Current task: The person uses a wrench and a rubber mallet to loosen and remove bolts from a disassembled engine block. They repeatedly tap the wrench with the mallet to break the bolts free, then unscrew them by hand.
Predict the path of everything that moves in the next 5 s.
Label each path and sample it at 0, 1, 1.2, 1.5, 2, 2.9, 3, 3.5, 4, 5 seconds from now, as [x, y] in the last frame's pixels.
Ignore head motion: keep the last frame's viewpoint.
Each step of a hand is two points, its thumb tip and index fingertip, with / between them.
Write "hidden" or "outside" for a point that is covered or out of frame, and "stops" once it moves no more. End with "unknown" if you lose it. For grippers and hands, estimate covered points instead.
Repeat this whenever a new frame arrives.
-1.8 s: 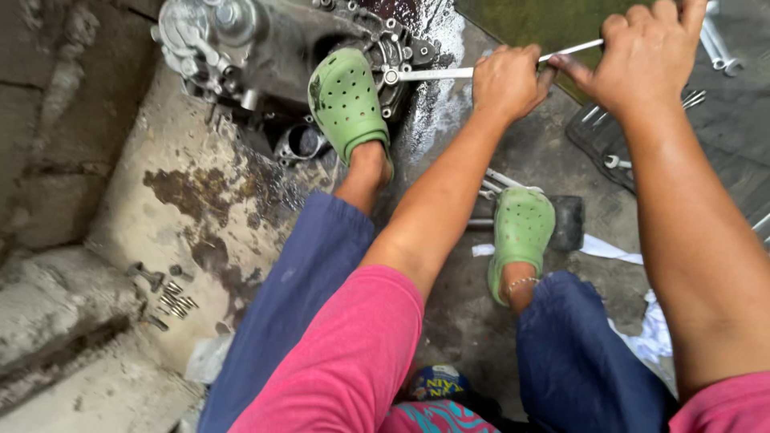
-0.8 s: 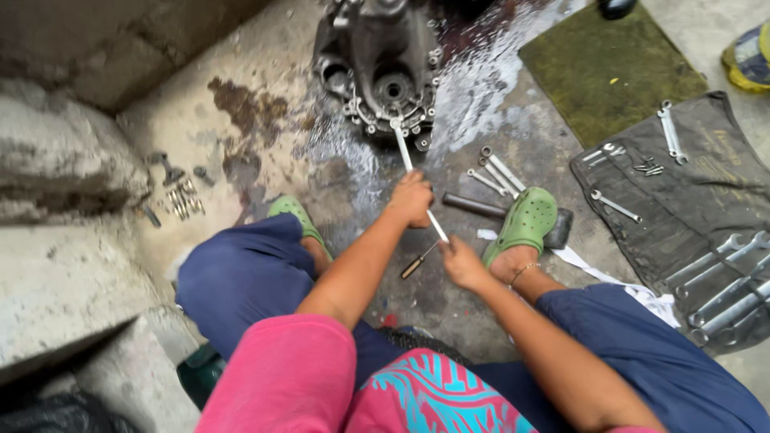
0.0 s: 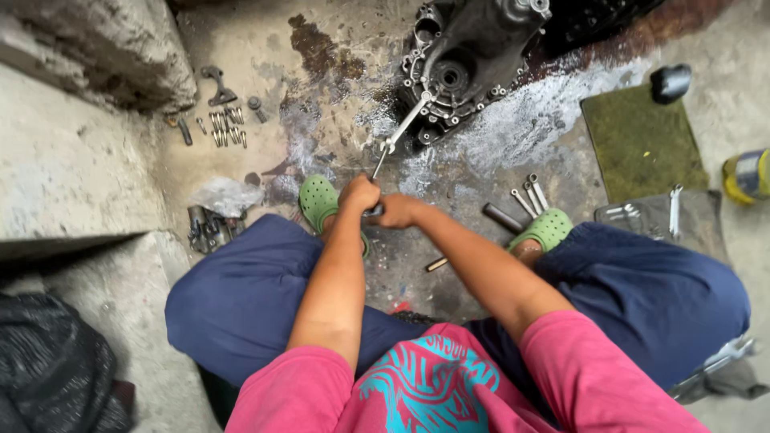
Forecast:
darker steel combination wrench: [377, 171] [368, 195] [364, 193] [352, 183] [381, 178] [343, 160] [342, 163] [341, 155] [354, 165] [378, 185]
left hand: [380, 175]/[371, 178] [367, 211]/[358, 221] [361, 212]/[351, 220] [348, 200]/[340, 207] [388, 193]/[389, 201] [322, 187]/[309, 183] [324, 191]/[315, 187] [320, 173]/[310, 170] [346, 190]/[341, 202] [370, 204]/[365, 212]
right hand: [360, 215]/[364, 203] [349, 191]/[363, 191] [346, 187]/[360, 189] [334, 171]/[349, 177] [362, 185]/[371, 180] [344, 142]/[327, 152] [343, 140]/[330, 153] [344, 128]/[333, 140] [349, 142]/[342, 156] [364, 167]/[375, 184]

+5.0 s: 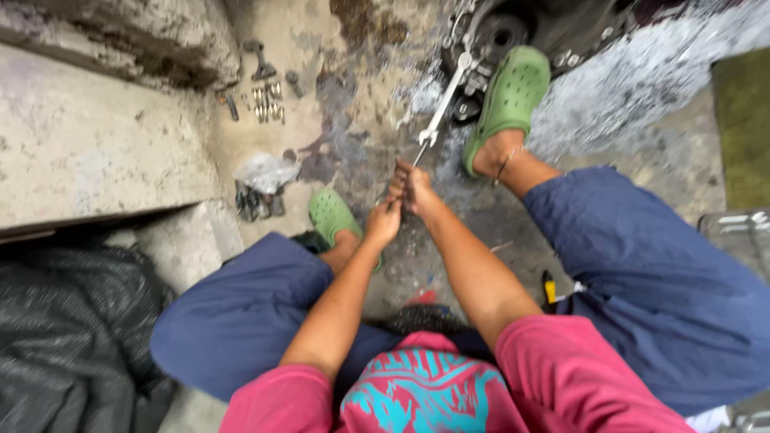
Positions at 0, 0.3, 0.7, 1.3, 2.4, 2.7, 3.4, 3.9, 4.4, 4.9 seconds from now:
grey metal engine casing: [541, 26] [541, 26] [541, 26] [541, 26] [541, 26] [583, 23] [562, 47] [533, 79] [540, 82] [526, 73]
large silver combination wrench: [446, 99] [450, 97] [458, 99] [525, 124] [632, 128] [609, 154] [616, 165] [603, 177] [612, 169] [627, 171]
darker steel combination wrench: [410, 171] [419, 174] [432, 175] [535, 212] [717, 199] [689, 231] [717, 215] [719, 227] [730, 206] [741, 204]
left hand: [400, 191]/[399, 197] [406, 195]/[409, 202] [423, 197]/[424, 203] [544, 268]/[529, 256] outside outside outside [508, 8]/outside outside [662, 141]/[671, 98]
right hand: [393, 151]/[404, 172] [400, 154]/[411, 174] [416, 157]/[422, 178] [518, 180]/[516, 201] [706, 193]/[716, 205] [675, 230]/[688, 253] [710, 215]/[729, 236] [698, 222]/[720, 241] [699, 201]/[735, 207] [756, 188]/[769, 211]

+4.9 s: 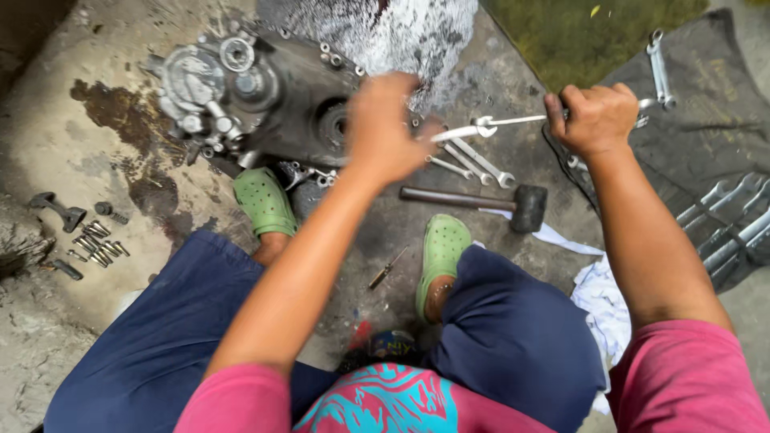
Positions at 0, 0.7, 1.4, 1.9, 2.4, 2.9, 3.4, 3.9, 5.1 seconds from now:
large silver combination wrench: [445, 135] [442, 138] [444, 130] [444, 118] [436, 143] [425, 155] stops
darker steel combination wrench: [547, 118] [538, 87] [535, 75] [529, 50] [534, 101] [524, 152] [521, 163] [507, 115] [514, 229]
black rubber mallet: [493, 203] [493, 203] [493, 203] [493, 203] [493, 203] [493, 203] [493, 203] [493, 203] [513, 223]
left hand: [427, 121]/[408, 78] [514, 120]/[476, 126] [515, 111]/[478, 119] [516, 96]/[478, 111] [508, 134]/[467, 134] [456, 160]/[443, 153] [444, 155]/[429, 122] [458, 139]/[442, 150] [446, 152]/[440, 147]
right hand: [550, 98]/[571, 113] [571, 84]/[594, 95] [572, 72]/[589, 81] [562, 53]/[581, 60] [557, 108]/[566, 118] [517, 158]/[526, 178] [523, 186]/[519, 193] [482, 139]/[485, 143] [499, 216]/[501, 213]

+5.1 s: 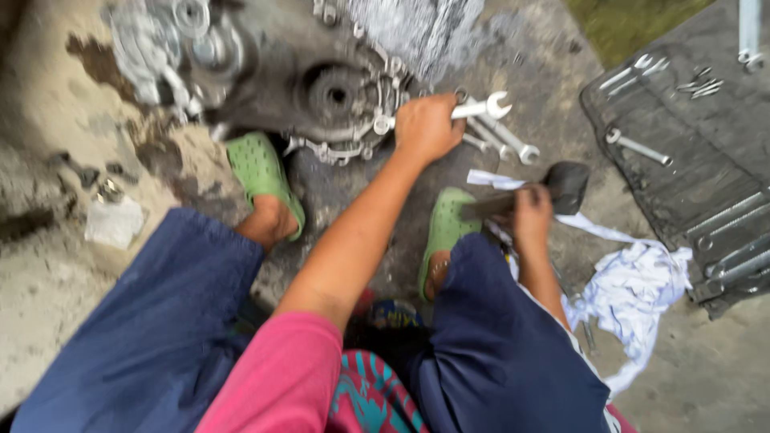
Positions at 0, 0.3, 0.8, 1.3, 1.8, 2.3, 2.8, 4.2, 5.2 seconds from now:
large silver combination wrench: [443, 114] [444, 115] [444, 122] [446, 134] [446, 123] [451, 117] [450, 119] [447, 123] [455, 123]
darker steel combination wrench: [513, 230] [512, 264] stops
black rubber mallet: [535, 198] [623, 162] [604, 70] [604, 130] [572, 125] [557, 157] [555, 156] [571, 166] [406, 156]
left hand: [461, 115]/[454, 108] [460, 115]/[456, 110] [459, 127]/[451, 124] [460, 144]/[454, 136] [465, 118]/[457, 119] [446, 125]/[438, 122] [451, 116]/[435, 122] [488, 125]/[477, 126] [492, 118]/[482, 122]
right hand: [522, 189]/[525, 185] [606, 208]/[670, 157] [635, 135]/[634, 66] [617, 195]/[632, 127] [565, 183]/[603, 126] [542, 210]/[579, 168] [537, 212]/[576, 166] [553, 219]/[591, 178] [462, 197]/[439, 159]

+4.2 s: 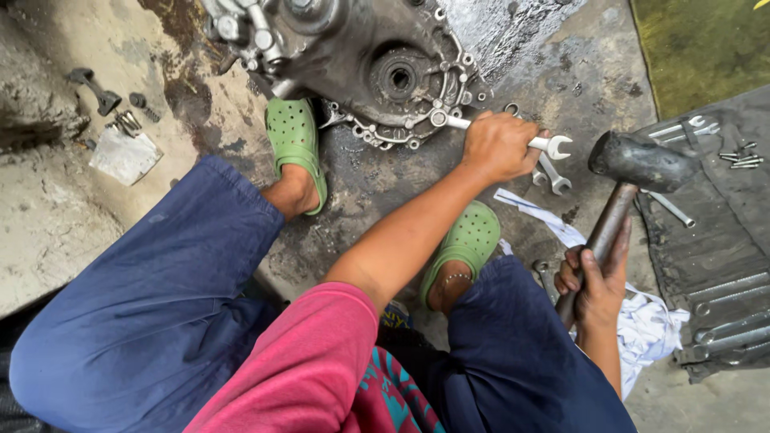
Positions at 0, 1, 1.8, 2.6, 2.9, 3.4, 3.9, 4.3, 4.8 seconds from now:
black rubber mallet: [618, 204] [468, 155] [475, 161] [491, 126] [486, 147] [501, 127] [581, 234] [581, 222] [601, 208]
left hand: [542, 144]/[529, 143] [546, 138]/[535, 140] [546, 140]/[535, 140] [548, 143]/[536, 139] [546, 150]/[542, 140] [541, 143]/[534, 139] [488, 136]/[481, 125] [484, 135]/[478, 122] [497, 123]/[483, 116]
right hand: [584, 253]/[629, 221] [503, 210]/[492, 167] [496, 204]/[487, 166] [515, 183]/[512, 141] [514, 194]/[511, 157] [520, 186]/[533, 143] [558, 205]/[557, 205] [564, 215]/[580, 215] [589, 193]/[594, 197]

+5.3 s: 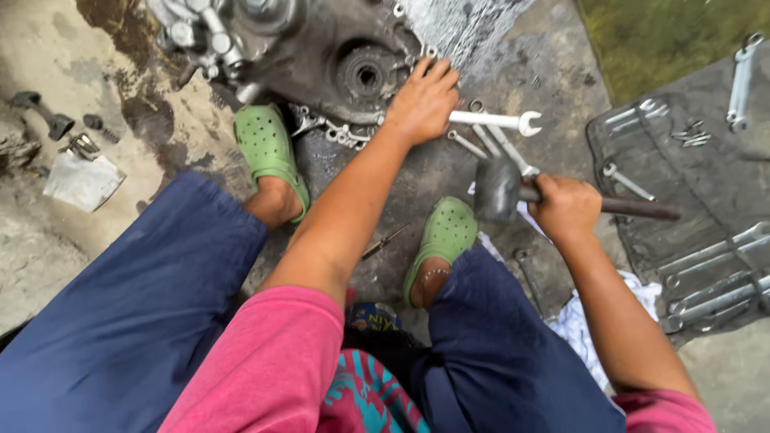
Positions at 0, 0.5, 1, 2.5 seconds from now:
grey metal engine casing: [307, 51] [313, 5] outside outside
large silver combination wrench: [472, 118] [503, 32] outside outside
black rubber mallet: [547, 196] [574, 150] [507, 100] [562, 15]
left hand: [450, 108]/[446, 101] [480, 27]/[476, 14] outside outside
right hand: [536, 195]/[539, 186] [560, 143]/[568, 142] [522, 100]/[505, 100] [559, 25]/[541, 30]

